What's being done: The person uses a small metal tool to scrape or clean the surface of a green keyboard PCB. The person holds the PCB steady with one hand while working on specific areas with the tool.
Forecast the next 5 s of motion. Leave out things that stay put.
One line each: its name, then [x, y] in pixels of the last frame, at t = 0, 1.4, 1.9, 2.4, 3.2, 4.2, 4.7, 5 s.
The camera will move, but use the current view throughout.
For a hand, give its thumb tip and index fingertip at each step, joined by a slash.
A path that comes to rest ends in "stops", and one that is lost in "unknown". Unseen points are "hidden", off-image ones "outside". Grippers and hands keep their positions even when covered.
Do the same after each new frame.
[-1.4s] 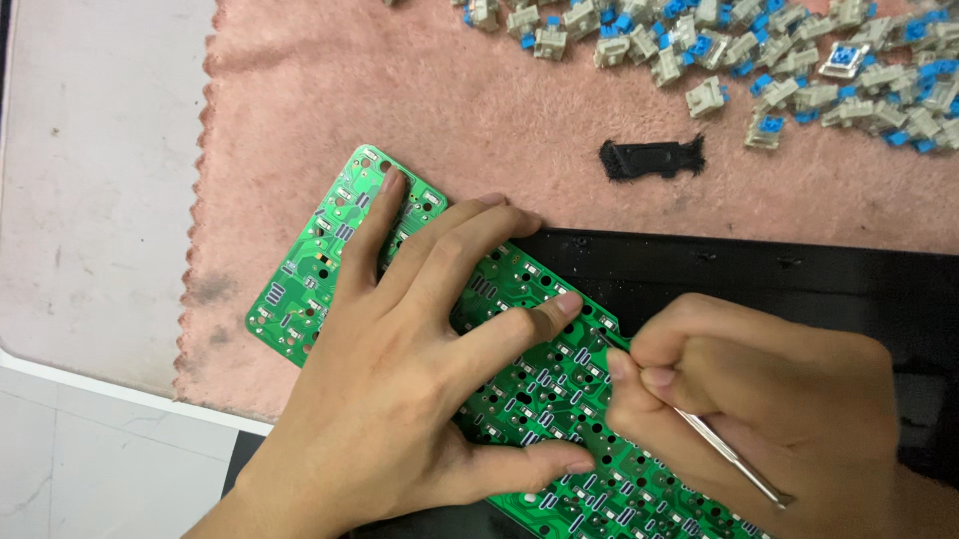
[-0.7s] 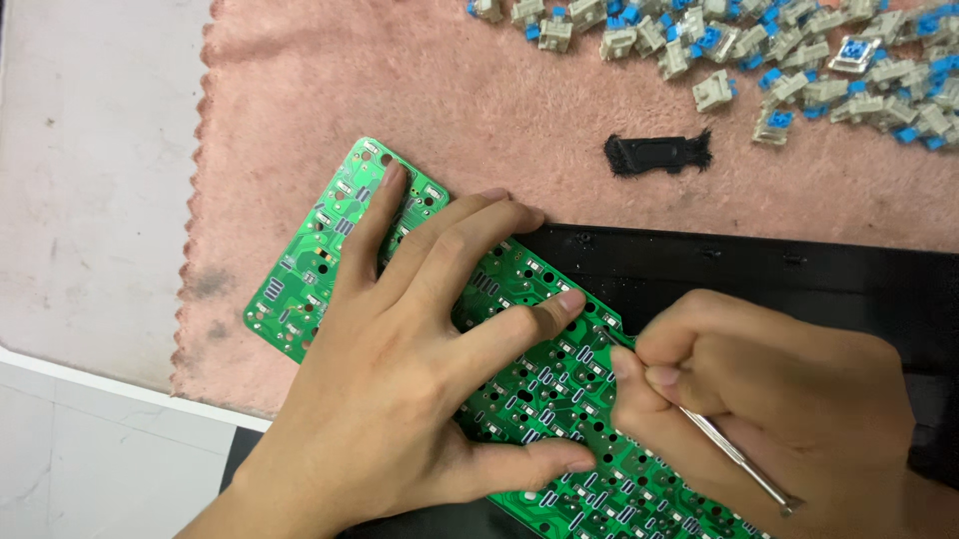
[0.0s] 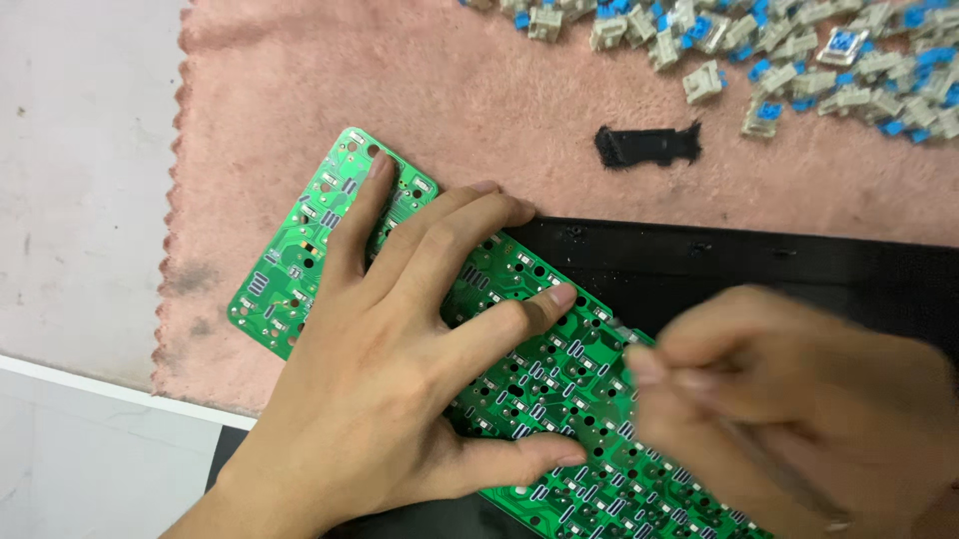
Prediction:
green keyboard PCB: [557, 419] [536, 453] [525, 457] [525, 457] [534, 443] [535, 413] [525, 401] [520, 403]
small metal screwdriver: [734, 431] [823, 228] [688, 396] [680, 390] outside [726, 354] [655, 428] [631, 425]
small black cloth scrap: [647, 145] [657, 195] [586, 344] [591, 336] [674, 143] stops
left hand: [594, 456]/[550, 310] [562, 515]/[540, 321] [552, 520]/[538, 283] [552, 524]/[530, 307] [563, 502]/[534, 365] [539, 445]/[538, 372] [552, 444]/[522, 360] [548, 450]/[517, 359]
right hand: [659, 386]/[640, 375] [679, 219]/[685, 222] [586, 386]/[683, 450] [582, 374]/[634, 404] unknown

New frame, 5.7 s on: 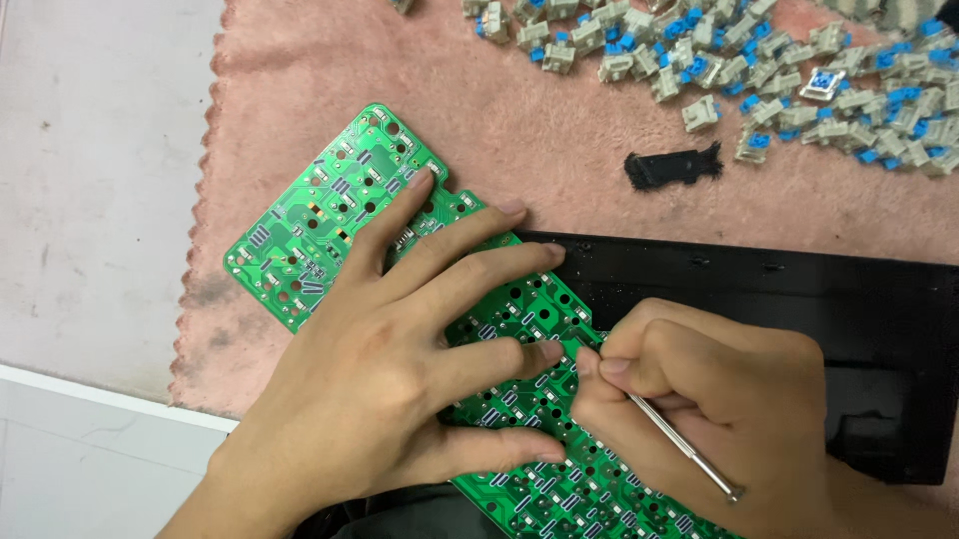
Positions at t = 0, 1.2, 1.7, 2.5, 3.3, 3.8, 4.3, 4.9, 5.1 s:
green keyboard PCB: [539, 415] [543, 418] [538, 419] [541, 421] [539, 419] [541, 420] [563, 414] stops
small metal screwdriver: [659, 421] [663, 430] [658, 431] [667, 429] [661, 425] [676, 436] [756, 400] [689, 430] [684, 427]
left hand: [572, 460]/[537, 367] [574, 458]/[536, 372] [575, 458]/[540, 370] [573, 461]/[535, 373] [575, 459]/[540, 372] [576, 460]/[543, 373] [606, 447]/[555, 370] [597, 442]/[556, 375] [598, 442]/[556, 374]
right hand: [585, 364]/[660, 405] [587, 361]/[677, 409] [580, 372]/[654, 409] [577, 371]/[673, 415] [577, 364]/[672, 408] [583, 374]/[669, 419] [650, 381]/[712, 386] [604, 363]/[672, 418] [602, 361]/[668, 417]

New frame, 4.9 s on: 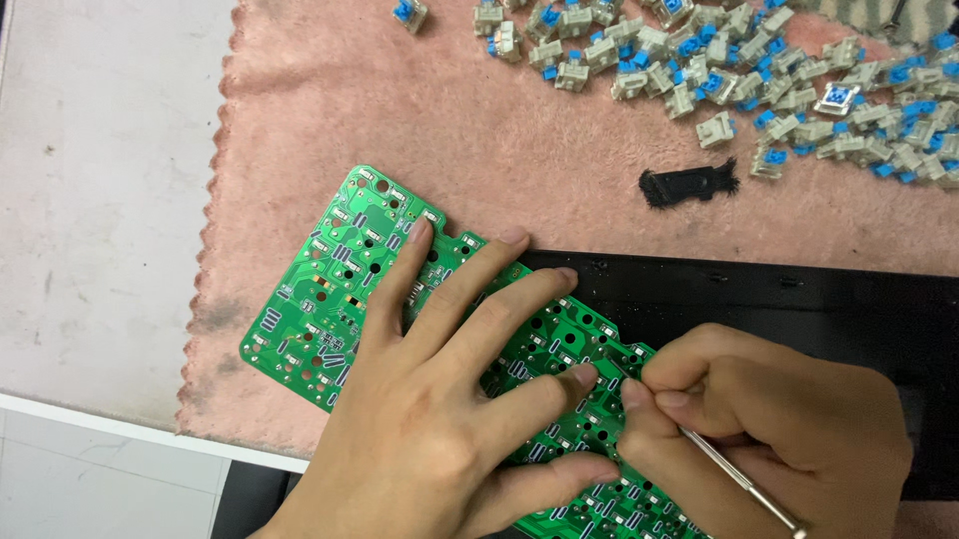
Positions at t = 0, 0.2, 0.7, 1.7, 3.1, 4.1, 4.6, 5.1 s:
small metal screwdriver: [713, 454] [708, 451] [708, 452] [691, 460] [696, 457] [687, 449] stops
left hand: [621, 471]/[573, 397] [622, 471]/[574, 397] [633, 467]/[586, 391] [628, 392]/[579, 360] [668, 428]/[583, 352] [689, 452]/[594, 350] [654, 420]/[593, 354] [676, 442]/[594, 359]
right hand: [621, 383]/[695, 442] [619, 381]/[691, 441] [620, 386]/[725, 444] [638, 374]/[701, 437] [627, 377]/[697, 435] [638, 378]/[705, 435] [637, 378]/[708, 435] [620, 375]/[694, 424]

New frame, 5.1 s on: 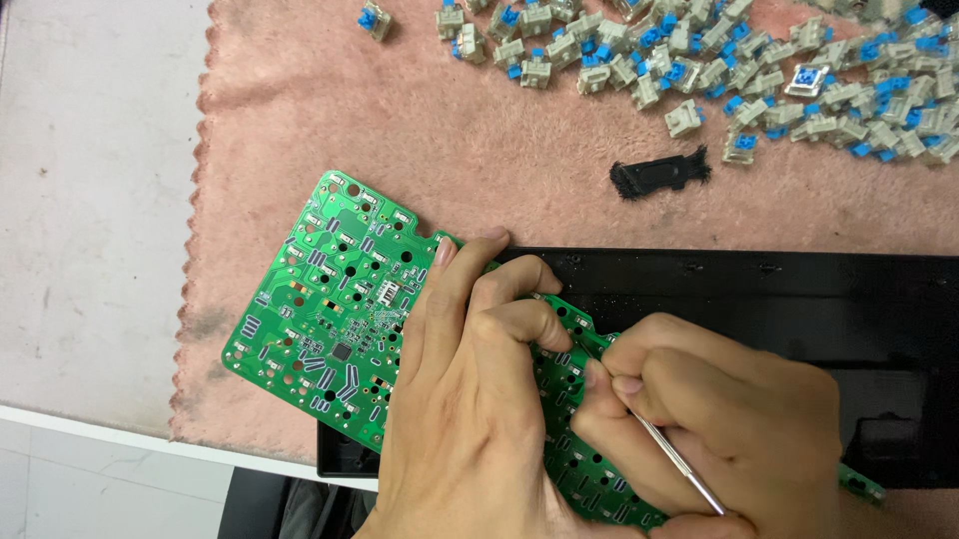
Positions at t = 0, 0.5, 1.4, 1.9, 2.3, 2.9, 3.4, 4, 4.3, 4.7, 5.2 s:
green keyboard PCB: [559, 427] [567, 434] [532, 429] [518, 417] [514, 414] [501, 409] [509, 410] stops
small metal screwdriver: [655, 434] [712, 431] [744, 412] [767, 416] [766, 380] [706, 439] [691, 428] [692, 421] [696, 424] stops
left hand: [635, 430]/[555, 353] [692, 533]/[552, 316] [604, 464]/[527, 275] [614, 496]/[515, 229] [595, 446]/[516, 258] [590, 455]/[525, 307] [590, 449]/[526, 309] [594, 439]/[533, 300] [595, 444]/[533, 300] stops
right hand: [596, 369]/[662, 414] [626, 370]/[692, 441] [641, 391]/[706, 406] [656, 394]/[726, 405] [668, 365]/[732, 369] [600, 397]/[670, 434] [594, 392]/[693, 413] [596, 402]/[703, 405] [596, 400]/[713, 401] [600, 401]/[712, 407] [608, 409]/[717, 402]

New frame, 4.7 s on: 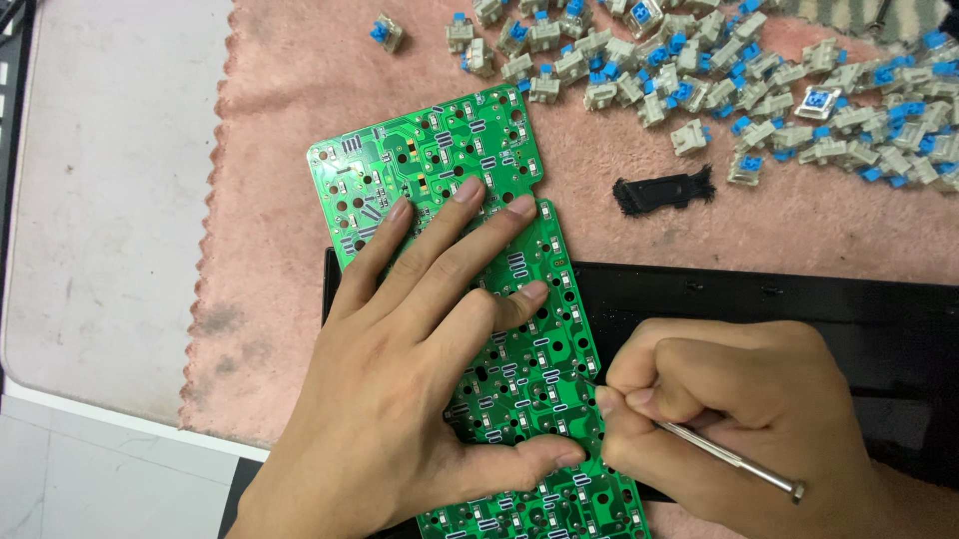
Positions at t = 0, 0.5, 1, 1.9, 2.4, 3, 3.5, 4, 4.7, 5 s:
green keyboard PCB: [508, 409] [509, 412] [513, 411] [509, 409] [509, 411] [513, 421] [541, 472] [534, 476] [551, 483] [549, 466]
small metal screwdriver: [698, 442] [700, 438] [704, 440] [694, 442] [692, 449] [747, 410] [757, 419] [743, 464] [797, 435] [839, 416]
left hand: [588, 457]/[534, 312] [591, 460]/[537, 316] [590, 463]/[539, 315] [589, 455]/[535, 317] [588, 452]/[537, 316] [594, 485]/[546, 309] [576, 501]/[531, 338] [524, 479]/[453, 278] [439, 386]/[338, 236] [443, 391]/[336, 246]
right hand: [599, 411]/[710, 425] [608, 419]/[715, 420] [603, 414]/[713, 420] [611, 406]/[707, 417] [600, 400]/[689, 419] [636, 381]/[721, 423] [684, 404]/[713, 414] [689, 442]/[732, 486] [721, 425]/[735, 415] [752, 391]/[756, 377]

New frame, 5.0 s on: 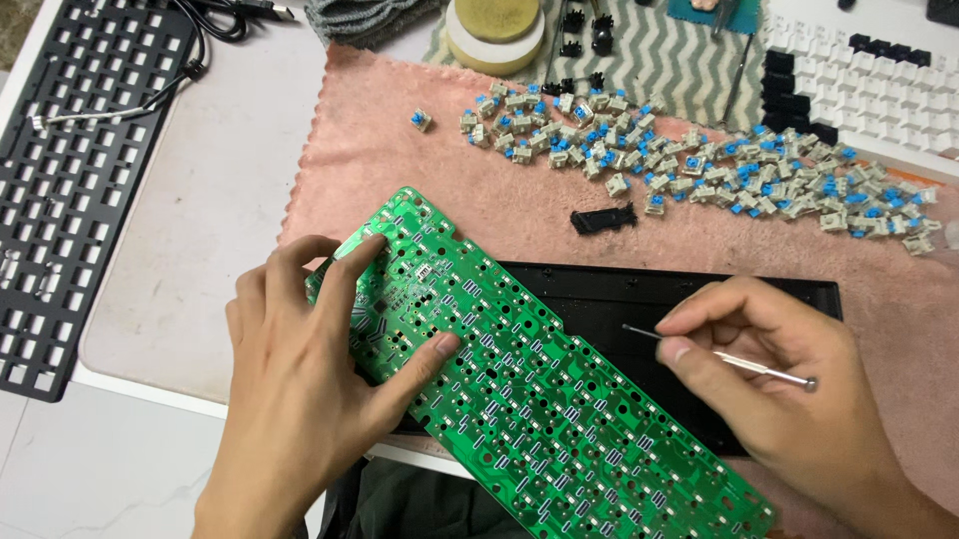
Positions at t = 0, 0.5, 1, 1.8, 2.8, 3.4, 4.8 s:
green keyboard PCB: [527, 392] [526, 382] [529, 373] [538, 368] [537, 378] stops
small metal screwdriver: [722, 356] [685, 348] [677, 353] [666, 373] [628, 365] [636, 377] [621, 377]
left hand: [450, 346]/[384, 239] [551, 397]/[509, 322] [556, 373]/[512, 317] [475, 330]/[396, 218] [569, 391]/[524, 307] [562, 384]/[519, 313] [552, 371]/[515, 312]
right hand: [668, 349]/[668, 337] [638, 347]/[649, 351] [614, 358]/[652, 356] [614, 376]/[635, 362] [577, 344]/[614, 370] [578, 376]/[612, 369] [566, 344]/[634, 366]

